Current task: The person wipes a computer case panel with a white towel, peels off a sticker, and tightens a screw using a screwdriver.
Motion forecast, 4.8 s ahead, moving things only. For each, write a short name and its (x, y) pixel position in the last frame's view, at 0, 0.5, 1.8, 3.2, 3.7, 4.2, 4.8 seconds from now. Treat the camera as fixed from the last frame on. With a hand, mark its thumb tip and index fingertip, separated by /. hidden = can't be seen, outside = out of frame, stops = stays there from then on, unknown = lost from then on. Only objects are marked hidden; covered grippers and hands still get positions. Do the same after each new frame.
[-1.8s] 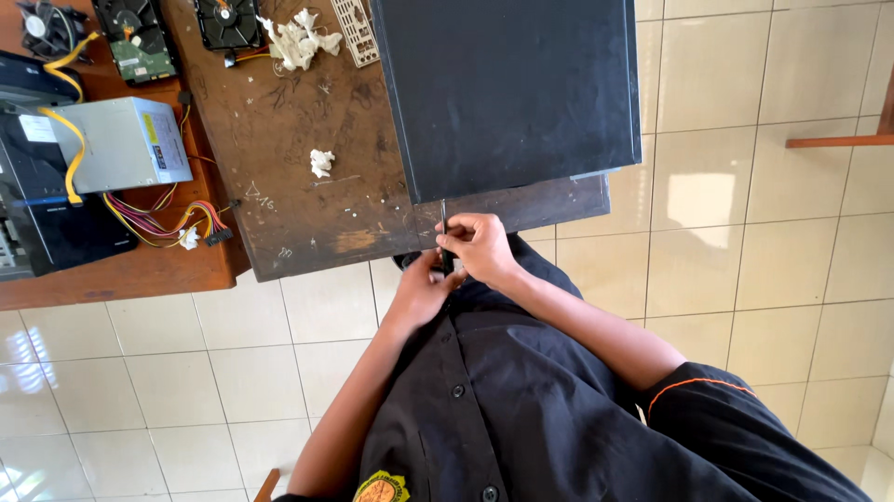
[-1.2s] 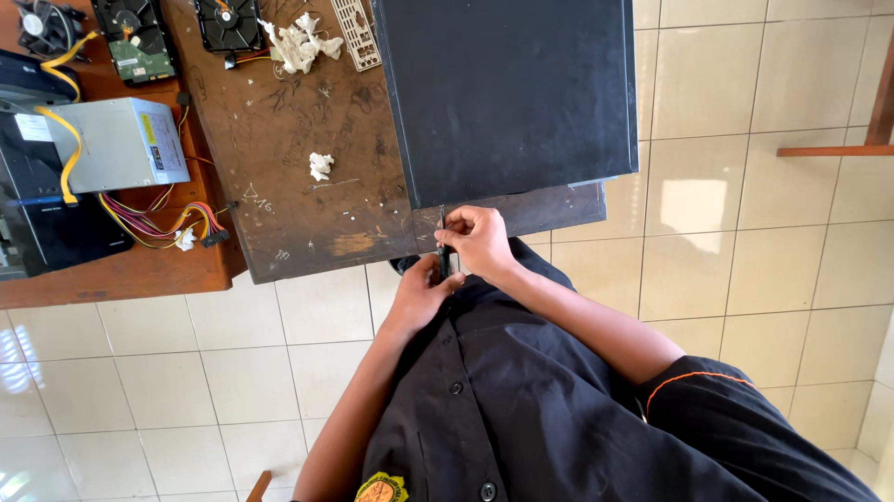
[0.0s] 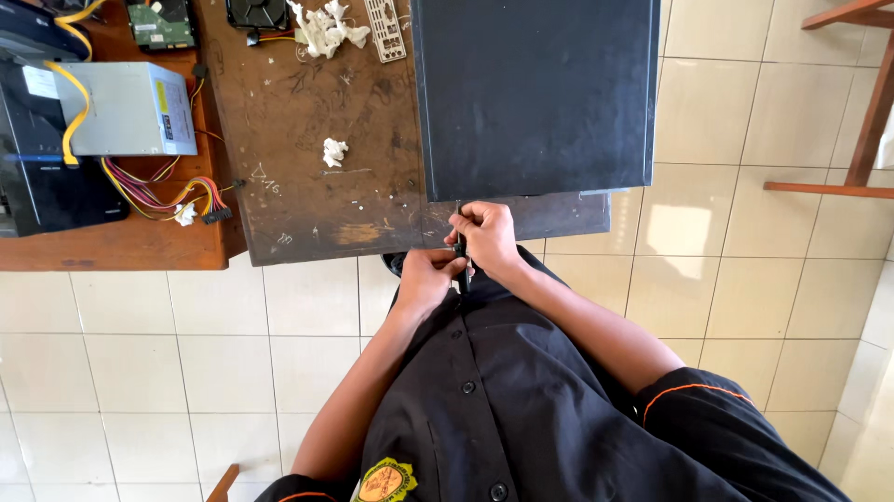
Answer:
black computer case: (535, 81) (535, 81) (535, 81) (541, 96) (549, 83) (558, 79) (564, 89)
dark-handled screwdriver: (461, 248) (462, 250) (307, 201) (302, 207) stops
left hand: (466, 260)/(466, 258) (467, 266)/(464, 266) (310, 204)/(279, 197) (428, 108)/(437, 83) (423, 106)/(412, 111) (423, 114)/(443, 130) (457, 144)/(453, 136)
right hand: (451, 218)/(449, 226) (453, 218)/(449, 224) (611, 216)/(617, 210) (629, 131)/(636, 116) (649, 123)/(643, 115) (678, 129)/(661, 136) (683, 124)/(686, 127)

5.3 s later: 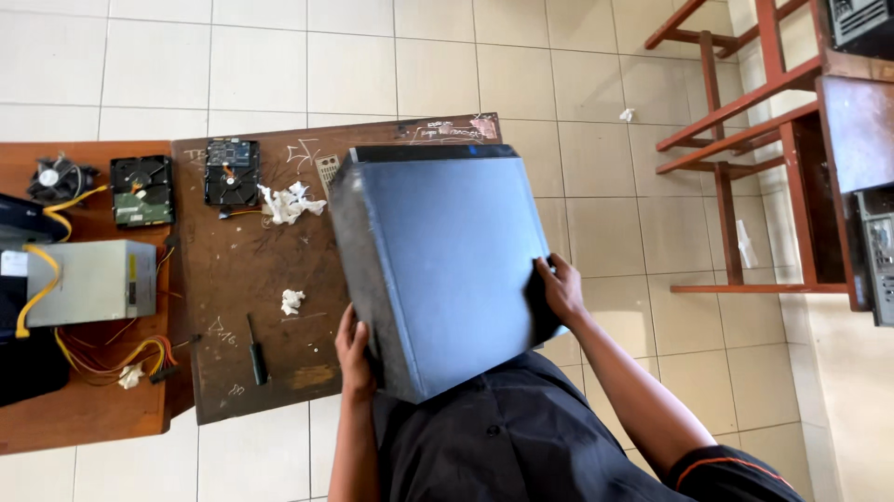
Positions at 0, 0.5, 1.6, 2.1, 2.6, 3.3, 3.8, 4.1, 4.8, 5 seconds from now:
black computer case: (444, 265) (395, 263) (486, 227) (504, 223) (490, 210) (487, 218) (479, 214) stops
small crumpled white tissue: (292, 301) (292, 301) (292, 301) (292, 301) (292, 301) (292, 301) (292, 301) (296, 293) (427, 394) (476, 365)
left hand: (359, 321)/(354, 299) (341, 345)/(306, 307) (483, 299)/(425, 249) (510, 296)/(449, 245) (488, 284)/(434, 229) (459, 312)/(432, 261) (299, 271)/(283, 263) (296, 300)/(293, 287) (426, 387)/(426, 378) (460, 378)/(465, 358)
right hand: (540, 259)/(541, 268) (494, 254)/(500, 262) (538, 276)/(525, 256) (539, 274)/(528, 258) (562, 308)/(553, 295) (546, 312)/(540, 304) (496, 373)/(493, 371) (489, 392)/(489, 389) (428, 385)/(424, 370) (490, 360)/(473, 352)

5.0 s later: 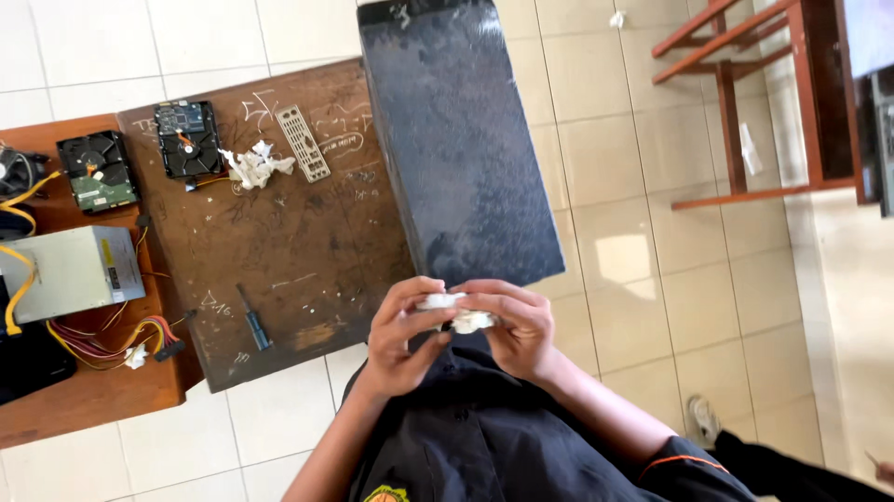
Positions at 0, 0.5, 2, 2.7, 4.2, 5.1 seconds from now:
small crumpled white tissue: (458, 312) (458, 250) (399, 231) (411, 235) (359, 21) (418, 18)
left hand: (446, 327)/(449, 307) (429, 281)/(406, 249) (424, 285)/(398, 247) (421, 285)/(401, 236) (486, 268)/(427, 219) (484, 260)/(414, 218)
right hand: (473, 306)/(455, 300) (475, 283)/(462, 274) (417, 238)/(414, 239) (418, 221)/(424, 227) (371, 11)/(370, 21) (423, 1)/(434, 23)

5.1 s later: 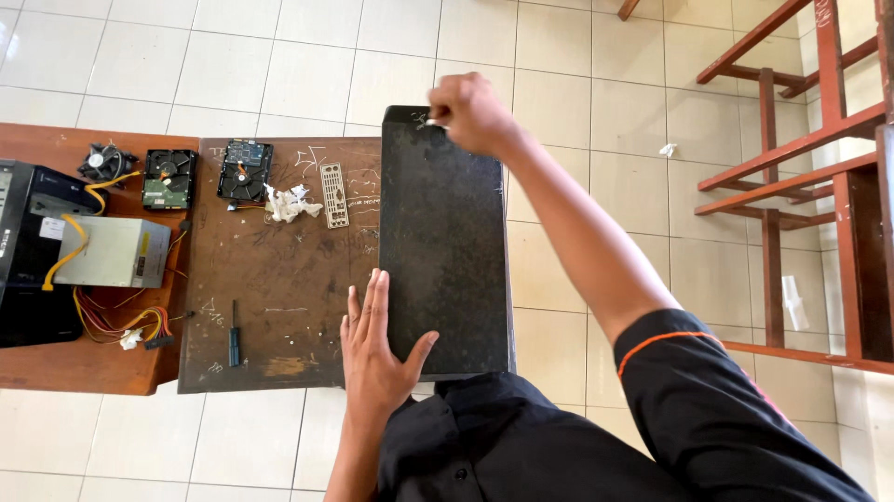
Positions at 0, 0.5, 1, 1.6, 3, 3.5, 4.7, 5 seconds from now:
small crumpled white tissue: (432, 121) (490, 126) (504, 168) (478, 127) (436, 303) (464, 299) (385, 360) (383, 354)
left hand: (434, 333)/(383, 278) (430, 331)/(375, 277) (429, 329)/(377, 276) (430, 328)/(379, 275) (334, 358)/(346, 299) (303, 358)/(329, 281) (301, 407)/(307, 400) (293, 413)/(297, 405)
right hand: (450, 108)/(452, 126) (496, 123)/(499, 136) (504, 173)/(513, 178) (479, 130)/(491, 146) (445, 294)/(426, 305) (469, 290)/(460, 290) (391, 359)/(390, 365) (390, 354)/(389, 364)

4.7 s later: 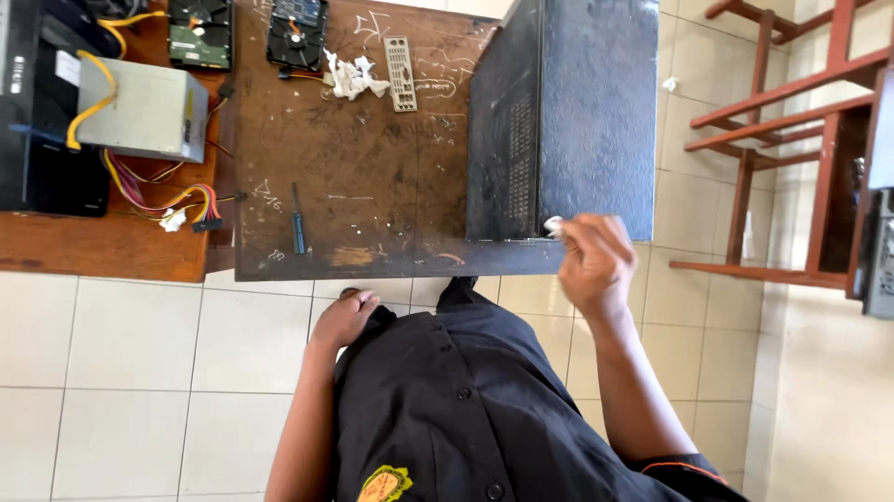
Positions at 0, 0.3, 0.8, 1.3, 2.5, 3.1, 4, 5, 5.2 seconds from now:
small crumpled white tissue: (555, 226) (559, 218) (484, 283) (667, 236) (691, 141) (665, 81) outside hidden hidden
left hand: (378, 298)/(374, 294) (367, 304)/(361, 300) (410, 283)/(418, 267) (549, 238)/(557, 213) (660, 186)/(622, 135) (642, 193)/(594, 142) (621, 194)/(577, 143) (620, 199)/(588, 145) (622, 197)/(585, 146)
right hand: (562, 224)/(561, 231) (568, 219)/(568, 227) (492, 282)/(483, 274) (678, 249)/(677, 234) (691, 144)/(693, 149) (662, 95)/(678, 96) (668, 4)/(681, 15) unknown

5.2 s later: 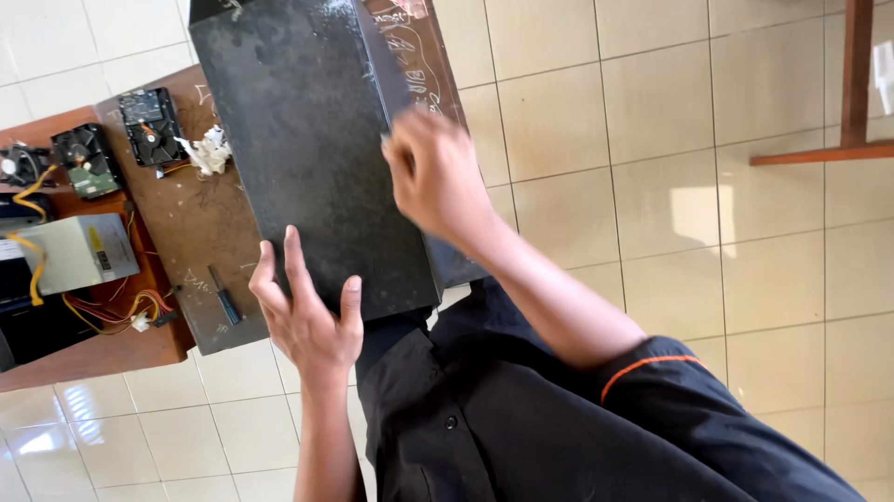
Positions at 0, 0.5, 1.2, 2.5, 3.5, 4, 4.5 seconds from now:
small crumpled white tissue: hidden (440, 276) (448, 258) (410, 300) (382, 305) (372, 308) (379, 319)
left hand: (358, 279)/(296, 235) (312, 291)/(217, 257) (325, 291)/(265, 245) (326, 347)/(321, 265) (357, 340)/(356, 281) (325, 324)/(355, 279) (318, 324)/(353, 281)
right hand: (396, 140)/(410, 167) (439, 286)/(442, 282) (450, 257)/(450, 255) (404, 303)/(408, 306) (390, 306)/(384, 309) (379, 308)/(375, 309) (376, 318)/(374, 320)

